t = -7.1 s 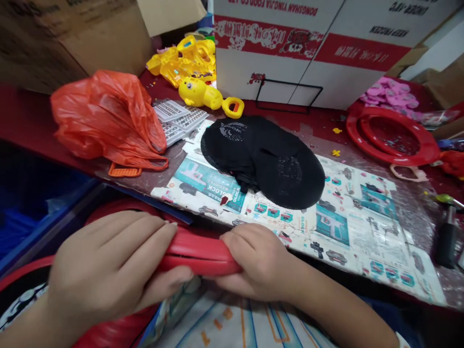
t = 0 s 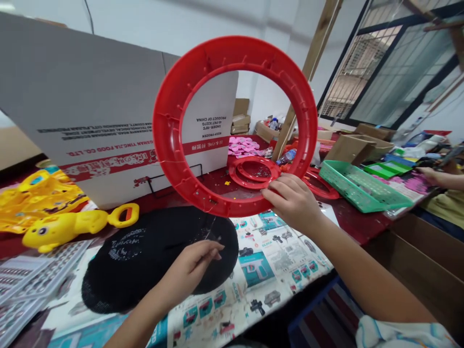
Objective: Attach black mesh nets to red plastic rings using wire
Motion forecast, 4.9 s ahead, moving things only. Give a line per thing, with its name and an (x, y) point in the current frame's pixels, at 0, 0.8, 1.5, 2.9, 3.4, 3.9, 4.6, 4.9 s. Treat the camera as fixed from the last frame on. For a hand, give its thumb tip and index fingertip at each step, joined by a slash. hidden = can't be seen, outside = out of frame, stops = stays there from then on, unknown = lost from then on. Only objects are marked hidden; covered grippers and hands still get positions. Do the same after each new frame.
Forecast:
red plastic ring: (236, 128) (238, 134) (205, 227) (213, 231) (211, 233) (206, 237) (210, 236) (208, 232)
thin wire strand: (210, 230) (184, 214) (177, 241) (197, 267) (200, 288) (307, 260) (223, 271) (215, 261)
left hand: (215, 249)/(223, 250) (181, 222)/(182, 224) (183, 232)/(194, 247) (186, 224)/(195, 222) (170, 223)/(177, 221) (177, 249)/(175, 233) (212, 280)/(216, 272) (210, 275)/(209, 273)
right hand: (270, 195)/(263, 193) (266, 192)/(258, 191) (244, 255)/(239, 257) unknown

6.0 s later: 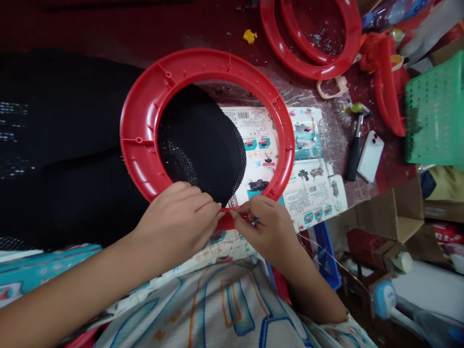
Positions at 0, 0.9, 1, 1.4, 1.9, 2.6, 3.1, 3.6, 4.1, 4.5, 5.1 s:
red plastic ring: (207, 138) (205, 134) (205, 134) (203, 131) (201, 129) (198, 129) (198, 130) (204, 138) (204, 144) stops
thin wire strand: (229, 209) (228, 210) (229, 210) (228, 210) (226, 209) (226, 210) (227, 211) (237, 214) (246, 215) (237, 215) (245, 213)
left hand: (220, 211)/(218, 209) (220, 208)/(207, 217) (221, 207)/(206, 218) (223, 210)/(206, 221) (222, 213)/(213, 214) (223, 210)/(209, 219) (224, 214)/(215, 214) (229, 218)/(219, 214) (234, 220)/(223, 221) (226, 222)/(211, 229) (241, 217)/(228, 228)
right hand: (240, 211)/(239, 217) (233, 213)/(236, 224) (234, 212)/(239, 226) (236, 216)/(232, 218) (237, 215)/(233, 215) (232, 214)/(237, 224) (237, 213)/(237, 221) (252, 213)/(247, 214) (263, 214)/(260, 216) (255, 212)/(255, 222) (252, 215)/(251, 222)

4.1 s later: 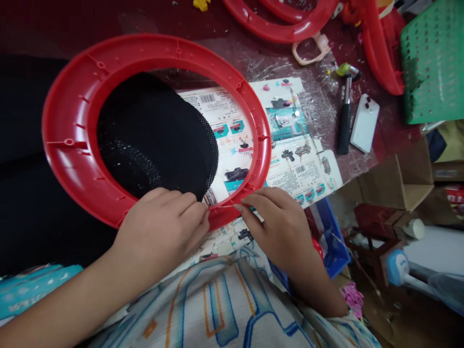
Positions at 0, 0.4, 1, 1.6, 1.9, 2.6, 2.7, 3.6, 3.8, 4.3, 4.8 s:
red plastic ring: (157, 133) (154, 133) (157, 134) (156, 142) (156, 142) (157, 155) (157, 154) (151, 158) (150, 160) (147, 157) (147, 160)
thin wire strand: (223, 205) (215, 207) (224, 203) (222, 210) (221, 211) (225, 215) (226, 217) (228, 214) (224, 216) (216, 220) (216, 221)
left hand: (209, 212)/(201, 215) (201, 216)/(188, 225) (218, 208)/(207, 221) (205, 217)/(195, 227) (203, 219)/(193, 227) (206, 223)/(204, 231) (203, 226)/(204, 229) (214, 223)/(204, 235) (209, 226)/(199, 235) (201, 229)/(190, 237) (203, 232)/(188, 244)
right hand: (241, 202)/(240, 204) (234, 201)/(237, 211) (231, 205)/(233, 211) (239, 208)/(235, 211) (239, 208)/(239, 209) (237, 215)/(238, 217) (239, 215)/(237, 216) (245, 211)/(243, 214) (240, 208)/(241, 213) (231, 213)/(233, 216) (234, 215)/(245, 231)

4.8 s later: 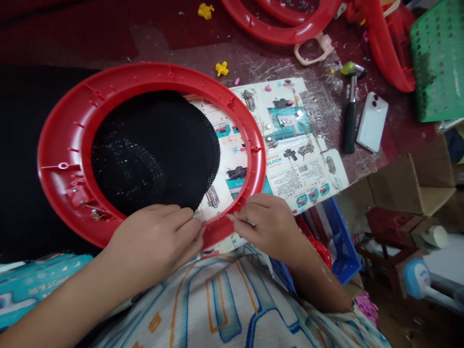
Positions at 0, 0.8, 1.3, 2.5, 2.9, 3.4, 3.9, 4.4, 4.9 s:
left hand: (204, 227)/(189, 240) (203, 227)/(193, 233) (203, 226)/(194, 231) (203, 220)/(189, 235) (202, 221)/(190, 235) (209, 224)/(202, 231) (204, 227)/(211, 225) (201, 227)/(210, 224) (202, 223)/(207, 220)
right hand: (234, 212)/(245, 228) (233, 211)/(242, 218) (236, 210)/(241, 217) (232, 213)/(232, 217) (231, 212)/(232, 217) (233, 211)/(235, 221) (230, 211)/(236, 222) (232, 210)/(239, 222) (239, 208)/(237, 214)

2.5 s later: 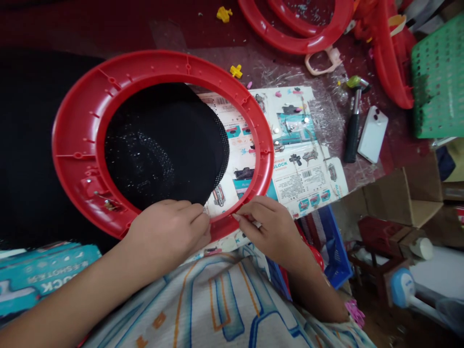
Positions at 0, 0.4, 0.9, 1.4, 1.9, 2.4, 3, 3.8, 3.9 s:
left hand: (210, 218)/(195, 233) (208, 219)/(195, 232) (215, 223)/(207, 230) (211, 226)/(216, 224) (207, 225)/(215, 223) (208, 221)/(212, 219) unknown
right hand: (238, 214)/(238, 218) (237, 213)/(237, 218) (239, 212)/(239, 222) (236, 211)/(240, 222) (237, 210)/(244, 222) (244, 209)/(242, 214) (249, 201)/(246, 208) (246, 199)/(251, 210) (246, 200)/(252, 211)

